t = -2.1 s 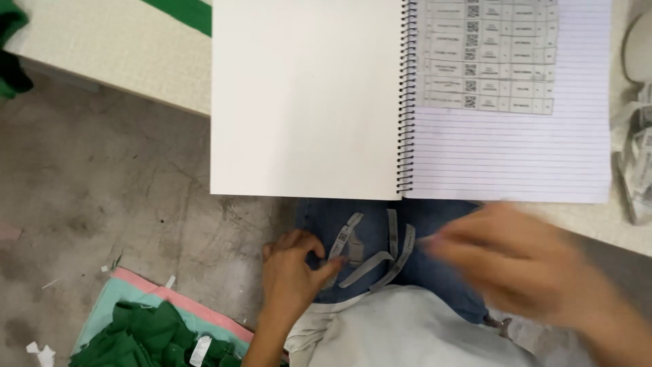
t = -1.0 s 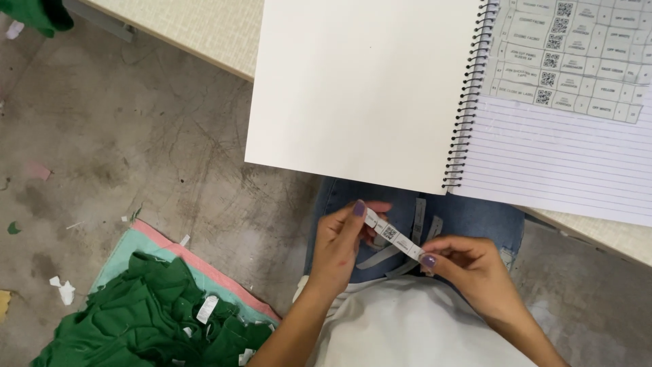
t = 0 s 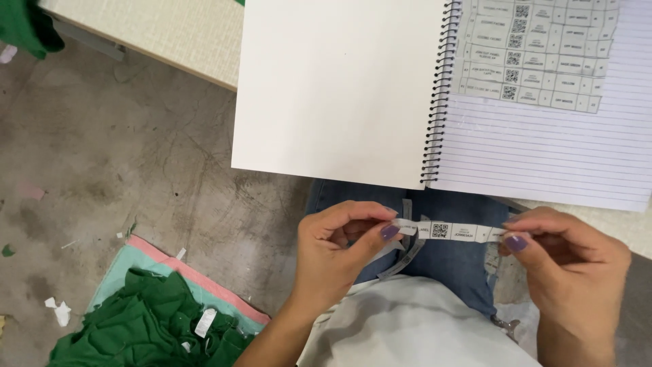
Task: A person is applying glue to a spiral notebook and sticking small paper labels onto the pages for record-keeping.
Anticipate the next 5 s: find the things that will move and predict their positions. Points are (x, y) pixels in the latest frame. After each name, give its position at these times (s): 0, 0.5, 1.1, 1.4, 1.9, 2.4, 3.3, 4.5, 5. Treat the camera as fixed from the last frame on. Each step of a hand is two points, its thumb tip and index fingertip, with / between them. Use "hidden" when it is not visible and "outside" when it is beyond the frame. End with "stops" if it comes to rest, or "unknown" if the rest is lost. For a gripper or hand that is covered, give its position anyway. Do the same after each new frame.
paper label strip with QR code: (453, 231) (481, 214) (542, 102) (539, 95) (534, 104) (534, 104) (531, 106) (547, 101) (516, 102)
left hand: (393, 228)/(393, 217) (406, 213)/(417, 207) (465, 97)/(474, 91) (461, 89)/(469, 86) (461, 93)/(466, 93) (459, 93)/(463, 105) (460, 93)/(463, 108) (444, 117)/(484, 112) (448, 123)/(487, 106)
right hand: (509, 232)/(513, 225) (542, 217)/(555, 197) (601, 104)/(613, 100) (593, 102)/(599, 96) (596, 118)/(586, 101) (596, 112)/(580, 100) (591, 113)/(577, 102) outside/(637, 103) (637, 143)/(576, 116)

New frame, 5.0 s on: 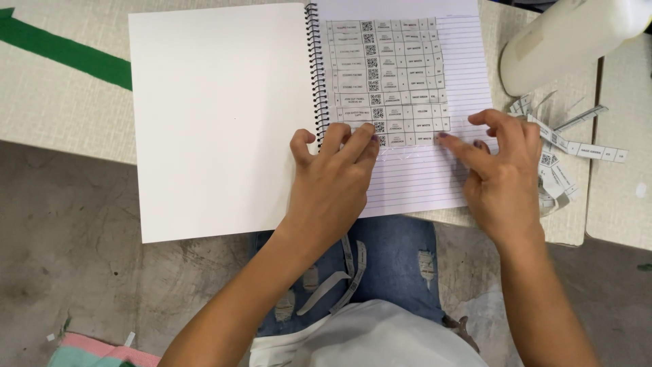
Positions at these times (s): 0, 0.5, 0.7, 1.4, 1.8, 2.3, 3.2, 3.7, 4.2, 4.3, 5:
paper label strip with QR code: (358, 277) (358, 277) (358, 277) (358, 277) (358, 277) (358, 277) (358, 277) (358, 277) (353, 278) (357, 269) (403, 215)
left hand: (341, 163)/(369, 144) (311, 155)/(342, 140) (308, 159)/(341, 147) (317, 163)/(340, 150) (312, 165)/(339, 157) (312, 158)/(339, 147) (305, 164)/(351, 142) (252, 235)/(245, 265) (291, 275)/(294, 277) (330, 287)/(316, 283) (333, 230)/(342, 227)
right hand: (490, 152)/(441, 139) (436, 144)/(399, 132) (411, 150)/(373, 141) (389, 158)/(366, 142) (397, 157)/(369, 145) (397, 160)/(364, 143) (465, 163)/(472, 163) (391, 254)/(383, 241) (366, 253)/(367, 249) (381, 258)/(381, 258) (471, 194)/(485, 187)

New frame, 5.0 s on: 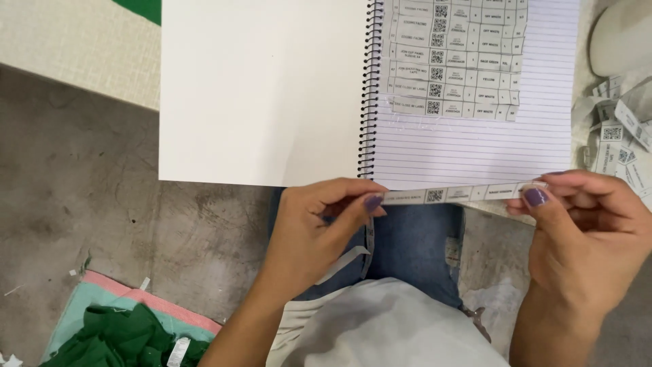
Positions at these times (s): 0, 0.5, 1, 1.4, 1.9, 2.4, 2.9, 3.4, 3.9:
paper label strip with QR code: (456, 194) (437, 156) (443, 154) (462, 135) (457, 125) stops
left hand: (376, 198)/(384, 197) (362, 153)/(366, 154) (370, 151)/(372, 150) (385, 121)/(381, 128) (384, 117)/(383, 133) (382, 114)/(382, 132) (384, 116)/(378, 128) (402, 132)/(406, 130) (399, 136)/(397, 131)
right hand: (532, 183)/(551, 177) (531, 162)/(535, 158) (485, 179)/(497, 159) (525, 140)/(532, 143) (520, 127)/(522, 129) (516, 123)/(518, 126) (514, 122)/(520, 122) (465, 135)/(424, 125) (561, 131)/(523, 119)

